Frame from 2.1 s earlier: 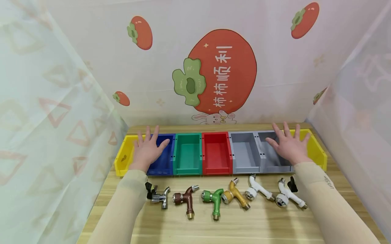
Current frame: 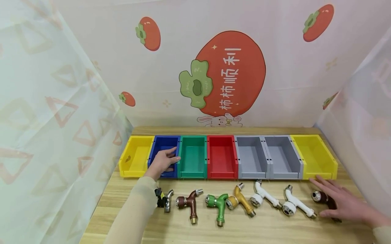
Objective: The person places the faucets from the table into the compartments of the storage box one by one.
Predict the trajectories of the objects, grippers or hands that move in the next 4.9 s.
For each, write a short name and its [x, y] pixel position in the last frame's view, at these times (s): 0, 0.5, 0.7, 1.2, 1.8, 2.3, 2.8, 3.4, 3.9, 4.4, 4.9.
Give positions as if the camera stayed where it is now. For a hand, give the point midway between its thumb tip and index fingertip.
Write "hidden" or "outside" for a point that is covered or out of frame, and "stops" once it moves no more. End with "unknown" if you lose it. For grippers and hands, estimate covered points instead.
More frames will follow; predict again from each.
brown faucet: [329, 201] [329, 201] [328, 202] [329, 201] [329, 195] [330, 187] [327, 178] [320, 167] [318, 159] [314, 155] [314, 154]
right hand: [312, 197] [314, 205] [316, 206] [319, 207] [320, 200] [318, 192] [319, 184] [312, 173] [311, 166] [307, 162] [306, 160]

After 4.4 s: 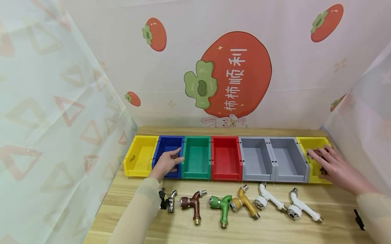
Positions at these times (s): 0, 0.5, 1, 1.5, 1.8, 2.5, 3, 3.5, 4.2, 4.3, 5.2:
right hand: [313, 165] [312, 163] [311, 164] [312, 165] [313, 166] [315, 181] [313, 198] [307, 210] [304, 213] [303, 214] [301, 215]

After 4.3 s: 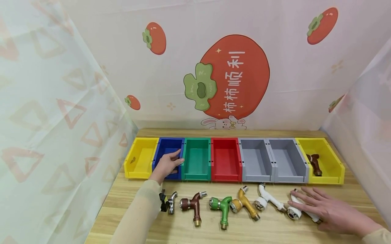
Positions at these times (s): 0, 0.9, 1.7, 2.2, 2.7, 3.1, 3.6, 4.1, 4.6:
white faucet: [300, 205] [302, 206] [301, 198] [300, 190] [297, 178] [293, 169] [287, 161] [286, 156] [288, 156]
right hand: [303, 214] [301, 215] [295, 212] [296, 202] [294, 188] [290, 180] [283, 172] [280, 167] [283, 167]

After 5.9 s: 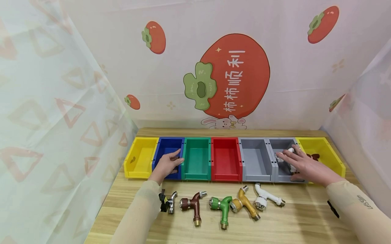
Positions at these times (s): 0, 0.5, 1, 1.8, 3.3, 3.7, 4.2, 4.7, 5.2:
white faucet: [266, 195] [266, 195] [266, 195] [266, 195] [266, 195] [265, 196] [268, 198] [266, 200] [261, 187]
right hand: [282, 168] [284, 169] [286, 169] [281, 187] [268, 202] [268, 199] [265, 207] [261, 208] [261, 192]

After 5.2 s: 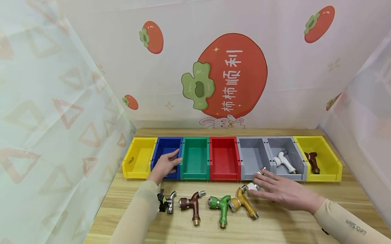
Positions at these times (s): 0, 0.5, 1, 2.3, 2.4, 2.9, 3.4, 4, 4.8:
white faucet: [259, 186] [257, 167] [257, 160] [257, 156] [257, 157] [256, 158] stops
right hand: [259, 191] [254, 175] [256, 168] [253, 167] [253, 167] [253, 168] [253, 164] [266, 150] [269, 159]

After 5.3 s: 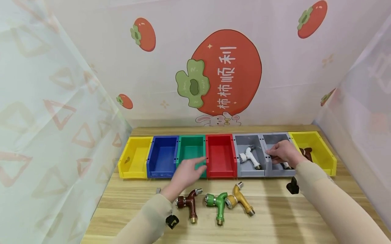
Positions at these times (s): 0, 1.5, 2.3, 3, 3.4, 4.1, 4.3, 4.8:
left hand: [204, 163] [246, 201] [252, 204] [252, 215] [246, 210] [240, 204] stops

